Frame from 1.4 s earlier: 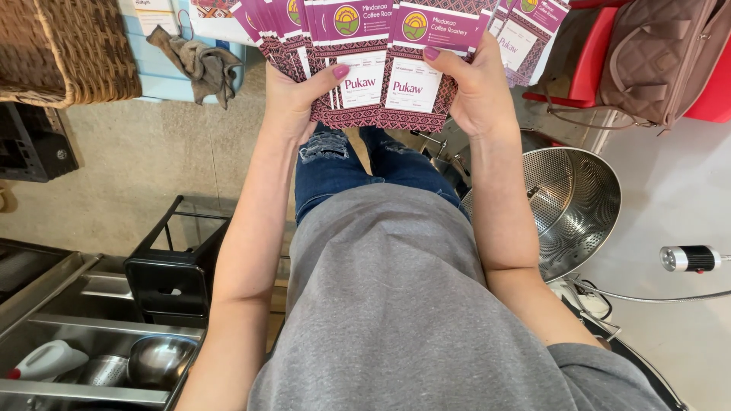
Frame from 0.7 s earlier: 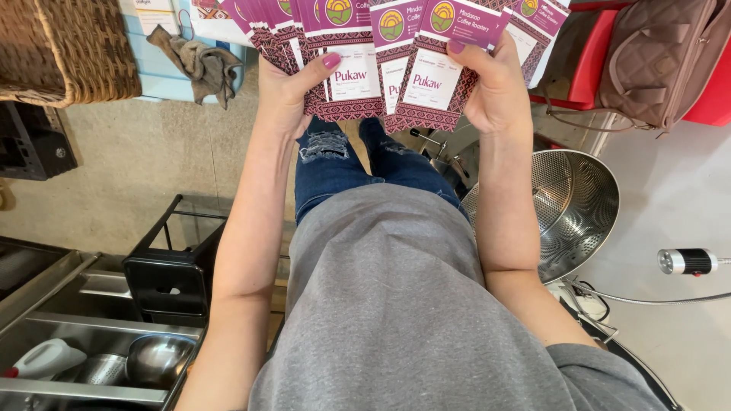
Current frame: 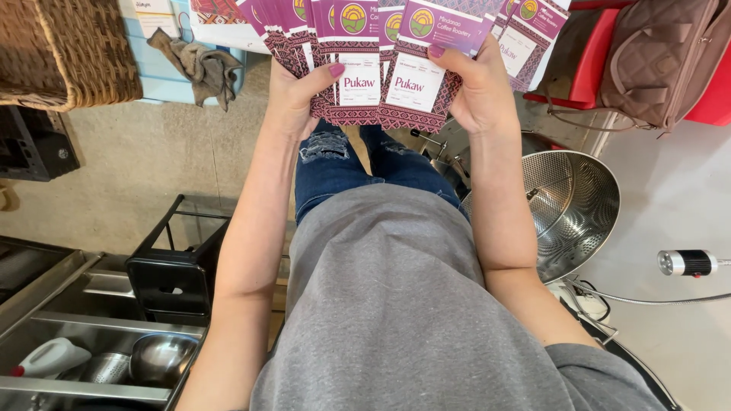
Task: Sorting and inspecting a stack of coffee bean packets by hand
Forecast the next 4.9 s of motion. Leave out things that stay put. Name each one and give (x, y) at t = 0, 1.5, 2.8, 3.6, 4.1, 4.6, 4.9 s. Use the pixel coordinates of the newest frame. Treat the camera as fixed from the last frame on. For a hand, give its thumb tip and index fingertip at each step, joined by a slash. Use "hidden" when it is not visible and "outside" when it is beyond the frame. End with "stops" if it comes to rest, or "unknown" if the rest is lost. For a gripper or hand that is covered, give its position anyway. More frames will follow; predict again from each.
stack of purple coffee packets: (372, 59) (364, 75) stops
left hand: (344, 70)/(328, 36) (341, 86)/(319, 57) (346, 86)/(324, 53) (339, 80)/(322, 50) (332, 69)/(306, 40) stops
right hand: (426, 56)/(435, 27) (414, 70)/(425, 42) (409, 68)/(417, 42) (410, 68)/(418, 41) (415, 67)/(421, 41) (418, 69)/(424, 43) (420, 71)/(426, 45)

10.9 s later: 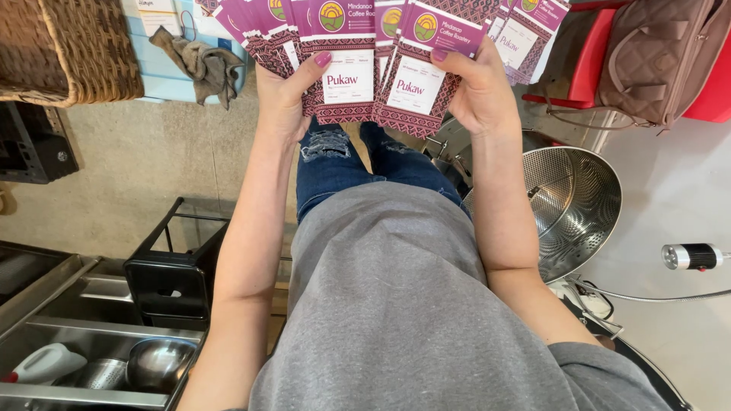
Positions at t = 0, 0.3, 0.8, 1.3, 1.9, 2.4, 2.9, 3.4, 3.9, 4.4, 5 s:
left hand: (330, 58)/(309, 31) (340, 65)/(320, 39) (340, 75)/(318, 46) (346, 70)/(318, 37) (351, 65)/(327, 29) (349, 58)/(323, 20) (346, 60)/(320, 25) (341, 64)/(315, 28) (339, 59)/(316, 25) (341, 55)/(319, 21) (341, 53)/(318, 21)
right hand: (428, 58)/(434, 34) (416, 63)/(418, 37) (416, 64)/(418, 37) (423, 59)/(437, 34) (424, 60)/(433, 33) (429, 56)/(439, 27) (426, 59)/(435, 31) (422, 61)/(430, 34) (422, 60)/(427, 34) (418, 58)/(423, 32) (417, 51)/(425, 26)

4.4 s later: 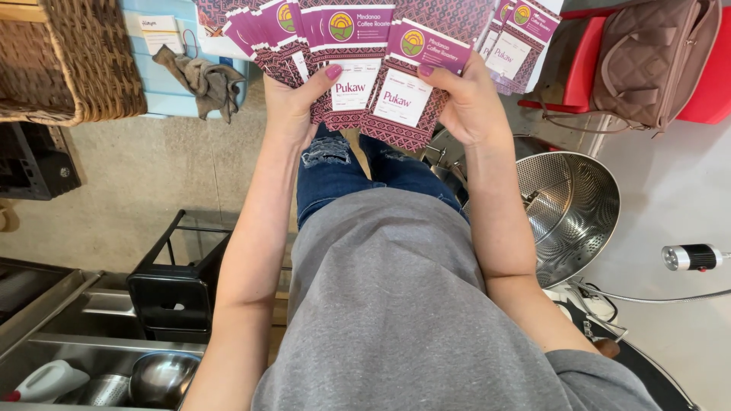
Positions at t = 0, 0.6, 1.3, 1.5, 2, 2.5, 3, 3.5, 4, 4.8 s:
left hand: (341, 72)/(320, 41) (342, 70)/(319, 40) (334, 70)/(310, 39) (335, 69)/(311, 37) (332, 83)/(330, 51) (339, 89)/(341, 61) (342, 84)/(329, 52) (337, 78)/(323, 49) (341, 78)/(329, 50) (341, 83)/(328, 52)
right hand: (416, 73)/(420, 48) (415, 66)/(421, 42) (428, 59)/(431, 34) (429, 63)/(432, 38) (421, 66)/(421, 39) (411, 66)/(417, 41) (415, 66)/(421, 40) (427, 69)/(431, 45) (418, 68)/(422, 44) (416, 66)/(419, 39)

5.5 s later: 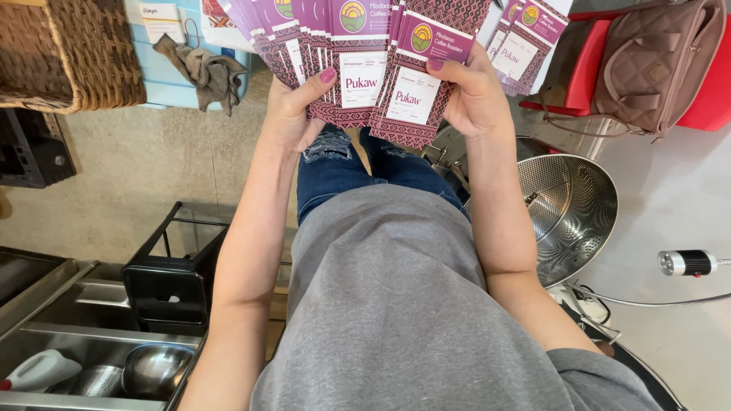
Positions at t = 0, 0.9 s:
left hand: (338, 76)/(335, 46) (342, 78)/(321, 43)

